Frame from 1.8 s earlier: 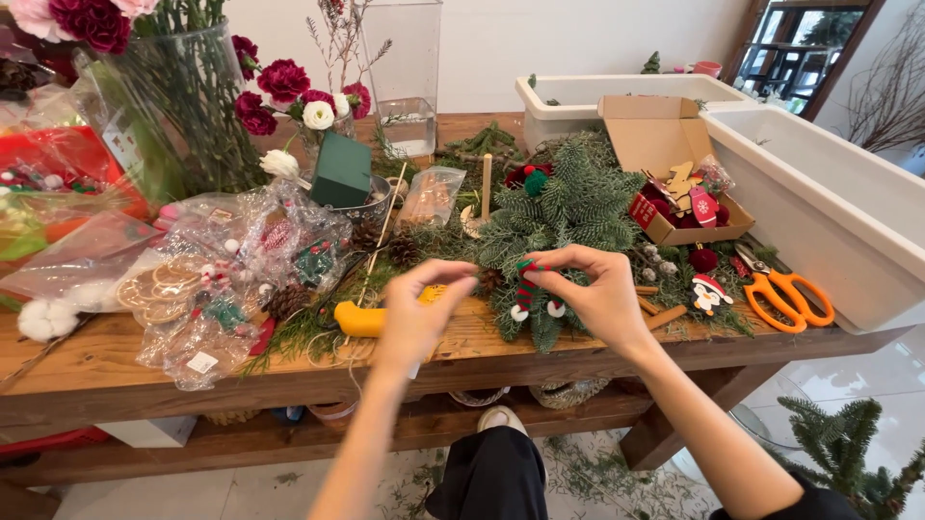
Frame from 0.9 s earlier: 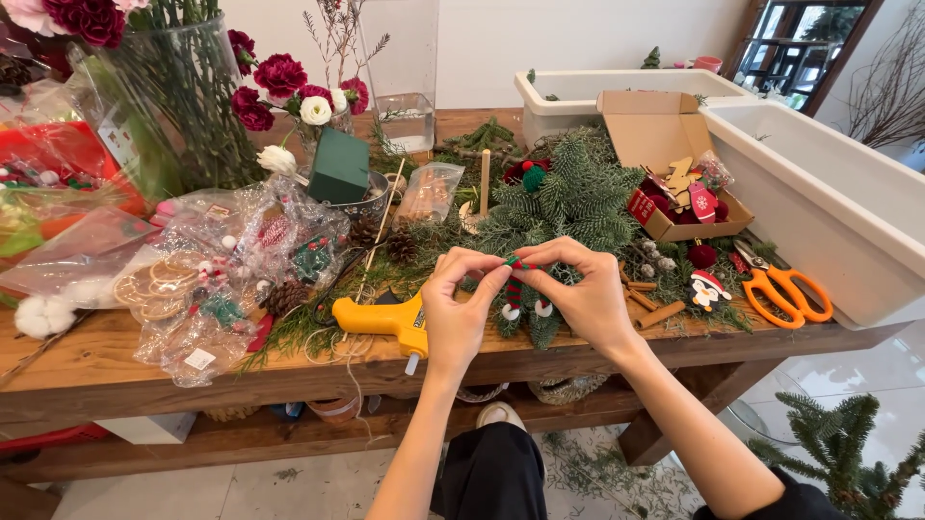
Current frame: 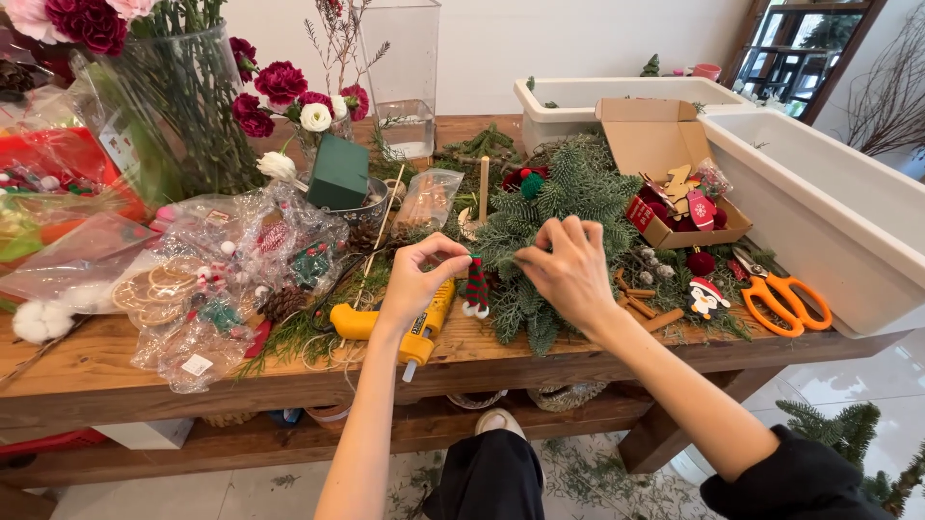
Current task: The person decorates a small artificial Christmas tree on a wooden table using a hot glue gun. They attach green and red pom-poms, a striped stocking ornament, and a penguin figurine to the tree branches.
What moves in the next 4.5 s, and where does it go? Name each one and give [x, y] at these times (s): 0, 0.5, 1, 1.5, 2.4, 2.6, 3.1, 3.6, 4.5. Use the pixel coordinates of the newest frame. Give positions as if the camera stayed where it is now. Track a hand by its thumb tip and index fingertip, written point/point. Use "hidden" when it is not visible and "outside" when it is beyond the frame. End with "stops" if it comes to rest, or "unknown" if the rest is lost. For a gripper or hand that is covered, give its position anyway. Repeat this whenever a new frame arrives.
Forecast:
red and green striped knit ornament: [476, 286] [481, 289] [481, 291] [486, 297] [502, 271] [502, 272] [503, 280] stops
left hand: [475, 261]/[474, 256] [480, 266]/[479, 259] [482, 266]/[481, 260] [487, 272]/[487, 266] [509, 239]/[509, 234] [511, 238]/[508, 234] [511, 247]/[506, 245] stops
right hand: [524, 259]/[527, 259] [518, 258]/[519, 248] [522, 227]/[520, 212] [516, 240]/[521, 224] [513, 226]/[525, 221] [508, 223]/[517, 220] [524, 265]/[526, 263] [516, 254]/[526, 255] [523, 253]/[527, 253]

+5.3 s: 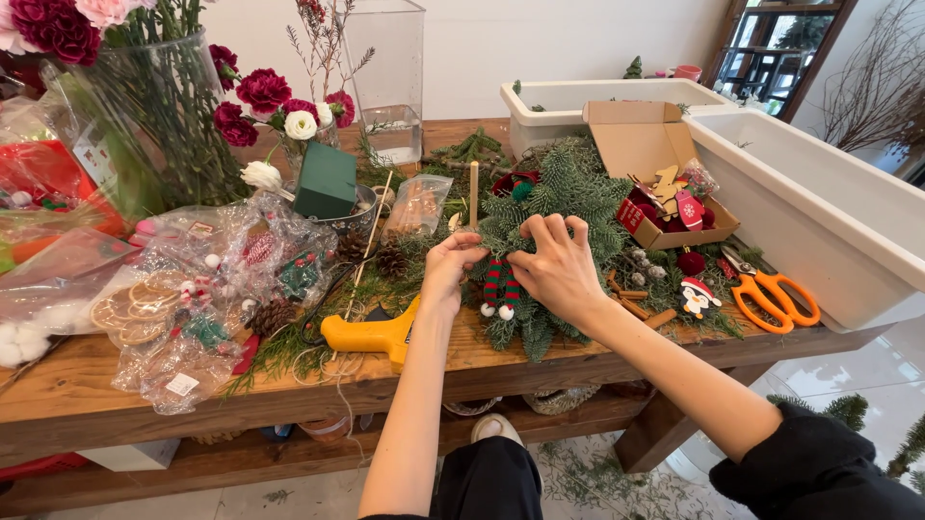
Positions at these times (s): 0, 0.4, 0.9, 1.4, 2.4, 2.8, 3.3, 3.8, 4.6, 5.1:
penguin ornament with Santa hat: [697, 296] [697, 296] [697, 296] [697, 296] [697, 296] [697, 296] [697, 296] [697, 296] [716, 280] [647, 385]
left hand: [487, 251]/[480, 238] [474, 269]/[478, 263] [499, 258]/[494, 255] [506, 242]/[500, 237] [490, 247]/[492, 242] [477, 298]/[472, 291] [531, 325]/[513, 316] [491, 324]/[477, 316] [578, 371]/[570, 370] [625, 342]/[624, 334]
right hand: [515, 259]/[517, 261] [517, 261]/[523, 262] [531, 251]/[529, 244] [595, 264]/[595, 257] [643, 318]/[646, 312] [655, 331]/[656, 327] [639, 342]/[640, 337] [725, 322]/[727, 321] [730, 266]/[740, 267] [633, 353]/[618, 350]

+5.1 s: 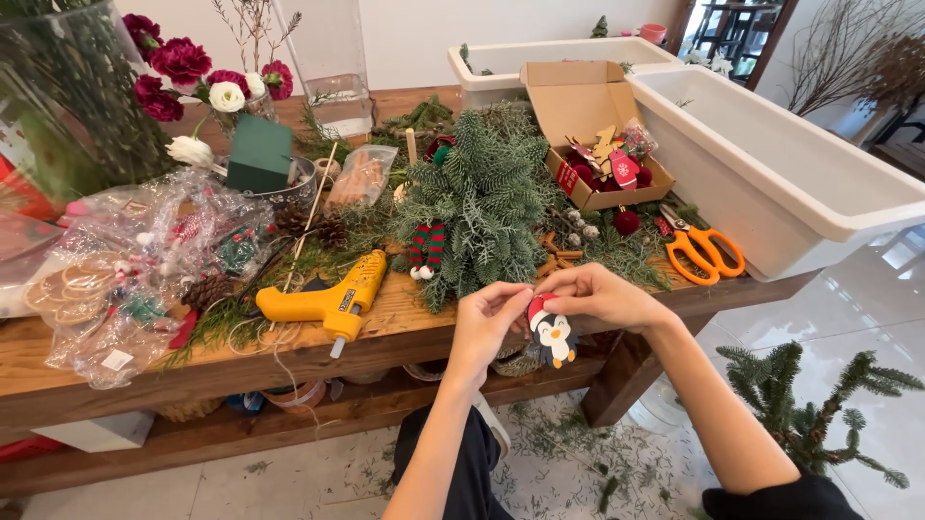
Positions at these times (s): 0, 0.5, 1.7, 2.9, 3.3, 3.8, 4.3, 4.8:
penguin ornament with Santa hat: [552, 332] [556, 353] [529, 274] [524, 280] [528, 274] [527, 276] [522, 278] [519, 277]
left hand: [531, 293]/[533, 286] [524, 316]/[526, 296] [527, 231]/[545, 212] [499, 217]/[491, 218] [487, 235]/[485, 238] [399, 306]/[397, 302] [437, 330]/[440, 323] [304, 314]/[316, 277]
right hand: [541, 303]/[529, 301] [548, 334]/[527, 317] [526, 236]/[525, 228] [513, 234]/[512, 229] [509, 231]/[513, 222] stops

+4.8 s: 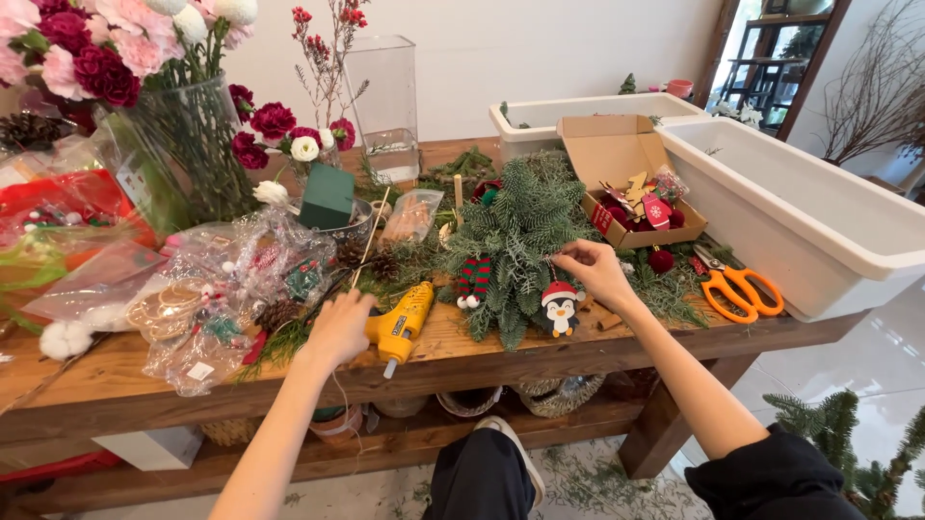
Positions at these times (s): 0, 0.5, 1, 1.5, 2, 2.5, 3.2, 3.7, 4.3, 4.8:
penguin ornament with Santa hat: [559, 308] [559, 307] [559, 309] [548, 310] [546, 324] [551, 320] [542, 318] [565, 322] [577, 330] [573, 316]
yellow hot glue gun: [396, 325] [398, 323] [374, 284] [399, 268] [454, 283] [457, 282] [417, 268] [385, 295] [394, 307] [394, 307]
left hand: [360, 337]/[372, 304] [351, 348]/[376, 304] [358, 314]/[364, 279] [404, 303]/[405, 282] [445, 326]/[427, 307] [455, 316]/[445, 303] [428, 306]/[425, 285] [374, 326]/[364, 295] [594, 368]/[587, 312] [573, 326]/[569, 326]
right hand: [551, 260]/[556, 256] [551, 260]/[555, 253] [552, 261]/[555, 256] [558, 274]/[555, 273] [553, 283]/[553, 282] [550, 281]/[550, 281] [557, 279]/[558, 279] [577, 283]/[580, 283] [581, 287]/[584, 286] [576, 269]/[579, 265]

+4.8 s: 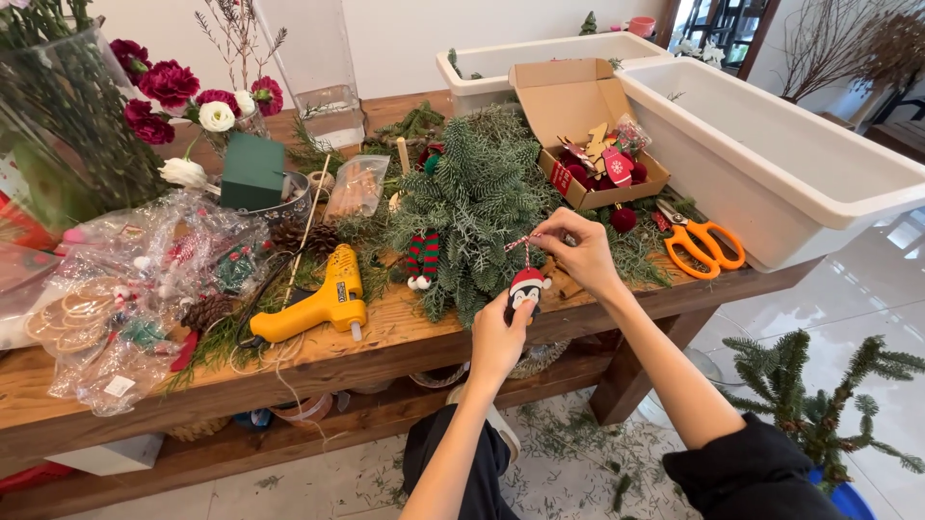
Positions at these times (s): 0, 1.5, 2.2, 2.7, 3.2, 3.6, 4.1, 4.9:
penguin ornament with Santa hat: [526, 292] [514, 276] stops
left hand: [529, 300]/[526, 298] [504, 276]/[495, 278] [505, 250]/[504, 248] [504, 246]/[502, 243] [497, 244]/[496, 241] [464, 266]/[472, 266] [512, 345]/[518, 341] [565, 390]/[577, 402]
right hand: [528, 239]/[531, 235] [508, 229]/[511, 222] [511, 229]/[512, 220] [511, 228]/[513, 216] [511, 223]/[512, 213] [575, 224]/[557, 227] [582, 347]/[563, 370] [551, 447]/[551, 467]

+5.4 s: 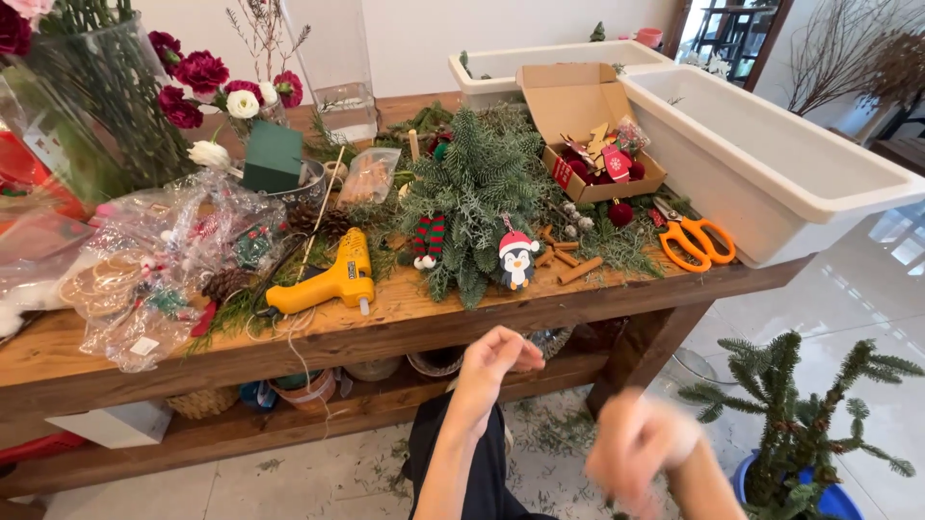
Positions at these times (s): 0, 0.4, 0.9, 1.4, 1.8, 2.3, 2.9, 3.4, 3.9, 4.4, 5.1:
dark red velvet ball ornament: [619, 214] [619, 214] [642, 202] [535, 172] [476, 187] [481, 176] [475, 193] [473, 193] [480, 186] [476, 189] [466, 192]
left hand: [523, 340]/[532, 353] [556, 386]/[555, 391] [527, 379]/[529, 386] [536, 382]/[537, 390] [519, 378]/[520, 387] [494, 341]/[496, 349] [493, 346]/[496, 359] [465, 348]/[471, 362] [471, 206]/[450, 189] [459, 208]/[454, 211] [427, 129]/[432, 131]
right hand: [631, 483]/[635, 488] [637, 258]/[632, 254] [629, 209]/[651, 201] [533, 195]/[534, 153] [475, 206]/[480, 172] [481, 193]/[484, 157] [472, 210]/[479, 174] [471, 209]/[477, 176] [479, 197]/[489, 175] [475, 205]/[484, 175] [465, 206]/[474, 181]

